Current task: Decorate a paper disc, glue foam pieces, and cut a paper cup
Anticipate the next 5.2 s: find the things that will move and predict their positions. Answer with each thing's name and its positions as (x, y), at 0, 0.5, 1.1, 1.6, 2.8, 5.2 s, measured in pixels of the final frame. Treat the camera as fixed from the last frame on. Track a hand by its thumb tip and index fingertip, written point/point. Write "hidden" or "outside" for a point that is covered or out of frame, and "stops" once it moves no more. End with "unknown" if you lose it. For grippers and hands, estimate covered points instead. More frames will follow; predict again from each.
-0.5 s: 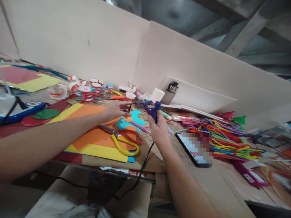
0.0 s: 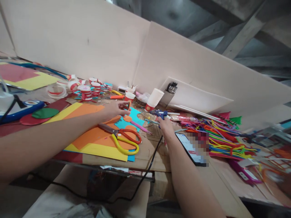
blue hot glue gun: (159, 114) (159, 116) (160, 122) (160, 122) (160, 122) hidden
red and orange foam disc piece: (127, 106) (130, 110) (135, 126) (134, 128) (137, 122) (129, 112)
left hand: (132, 113)/(132, 107) (133, 119)/(135, 109) (132, 132)/(138, 128) (132, 134)/(137, 132) (135, 129)/(140, 123) (133, 117)/(137, 109)

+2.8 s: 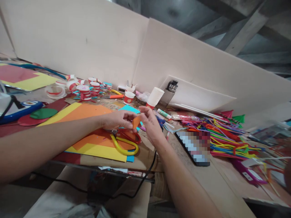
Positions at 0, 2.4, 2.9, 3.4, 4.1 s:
blue hot glue gun: (160, 122) hidden (156, 108) (152, 109) (145, 110)
red and orange foam disc piece: (136, 122) (129, 111) (126, 105) stops
left hand: (133, 129)/(139, 122) (132, 116)/(136, 108) (128, 107)/(130, 101) (129, 108)/(131, 101) (130, 112)/(132, 101)

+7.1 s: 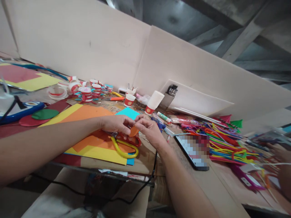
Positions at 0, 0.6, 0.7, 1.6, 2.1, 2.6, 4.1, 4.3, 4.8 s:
red and orange foam disc piece: (134, 130) (133, 131) (133, 131) (137, 119) (136, 120) (137, 121) (134, 130) (137, 124) (136, 119)
left hand: (129, 136)/(138, 134) (128, 137)/(137, 135) (128, 136)/(138, 135) (137, 124)/(139, 115) (136, 124)/(141, 115) (136, 125)/(142, 117) (132, 135)/(140, 131) (136, 127)/(141, 123) (136, 126)/(139, 115)
right hand: (134, 125)/(134, 129) (134, 124)/(131, 125) (134, 125)/(134, 129) (139, 119)/(139, 122) (136, 121)/(137, 123) (138, 120)/(140, 120) (137, 123)/(139, 128) (143, 117)/(139, 114) (136, 121)/(140, 115)

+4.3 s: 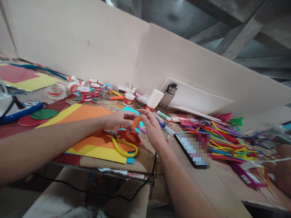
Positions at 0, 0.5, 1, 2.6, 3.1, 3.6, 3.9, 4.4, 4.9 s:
blue hot glue gun: (161, 124) (161, 124) (161, 124) hidden hidden (149, 109) stops
red and orange foam disc piece: (136, 122) (135, 118) (136, 118) (127, 109) (126, 106) stops
left hand: (135, 125)/(140, 121) (136, 125)/(139, 114) (135, 124)/(143, 115) (131, 111)/(130, 106) (130, 108)/(129, 104) (128, 106)/(127, 103) stops
right hand: (142, 116)/(138, 113) (135, 120)/(140, 114) (136, 120)/(141, 114) unknown

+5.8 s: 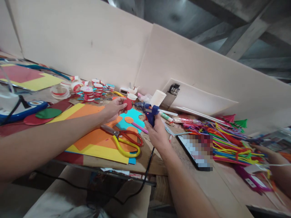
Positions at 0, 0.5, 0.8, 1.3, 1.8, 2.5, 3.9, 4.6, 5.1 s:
blue hot glue gun: (151, 112) (154, 111) (156, 116) (158, 121) stops
red and orange foam disc piece: (128, 105) (125, 103) (130, 107) (134, 112) (138, 120) (137, 118) (138, 120) (135, 117) (137, 119)
left hand: (129, 105)/(127, 101) (126, 103)/(126, 100) (131, 107)/(129, 105) (135, 113)/(132, 110) (139, 122)/(135, 118) (139, 117)/(136, 114) (137, 126)/(143, 116) (137, 121)/(140, 114) (138, 124)/(144, 118)
right hand: (146, 120)/(146, 110) (149, 119)/(150, 115) unknown

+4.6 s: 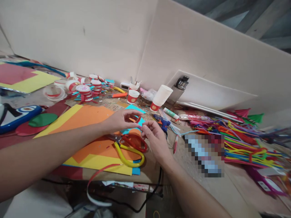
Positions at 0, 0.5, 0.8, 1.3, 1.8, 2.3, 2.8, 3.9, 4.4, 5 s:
blue hot glue gun: (162, 122) (162, 122) (162, 122) (161, 121) (159, 119) (156, 116) (155, 117) (157, 118) (155, 119) (164, 118)
red and orange foam disc piece: (138, 121) (140, 125) (138, 118) (131, 112) (129, 109) (130, 110) stops
left hand: (140, 126)/(144, 116) (141, 131)/(148, 122) (138, 121)/(142, 114) (135, 116)/(136, 109) (134, 113)/(135, 106) (134, 113)/(135, 107) (135, 116)/(135, 108) (134, 119)/(137, 108) (133, 118)/(135, 107) (134, 118)/(135, 110)
right hand: (143, 125)/(143, 126) (142, 125)/(143, 131) (164, 120)/(165, 124) unknown

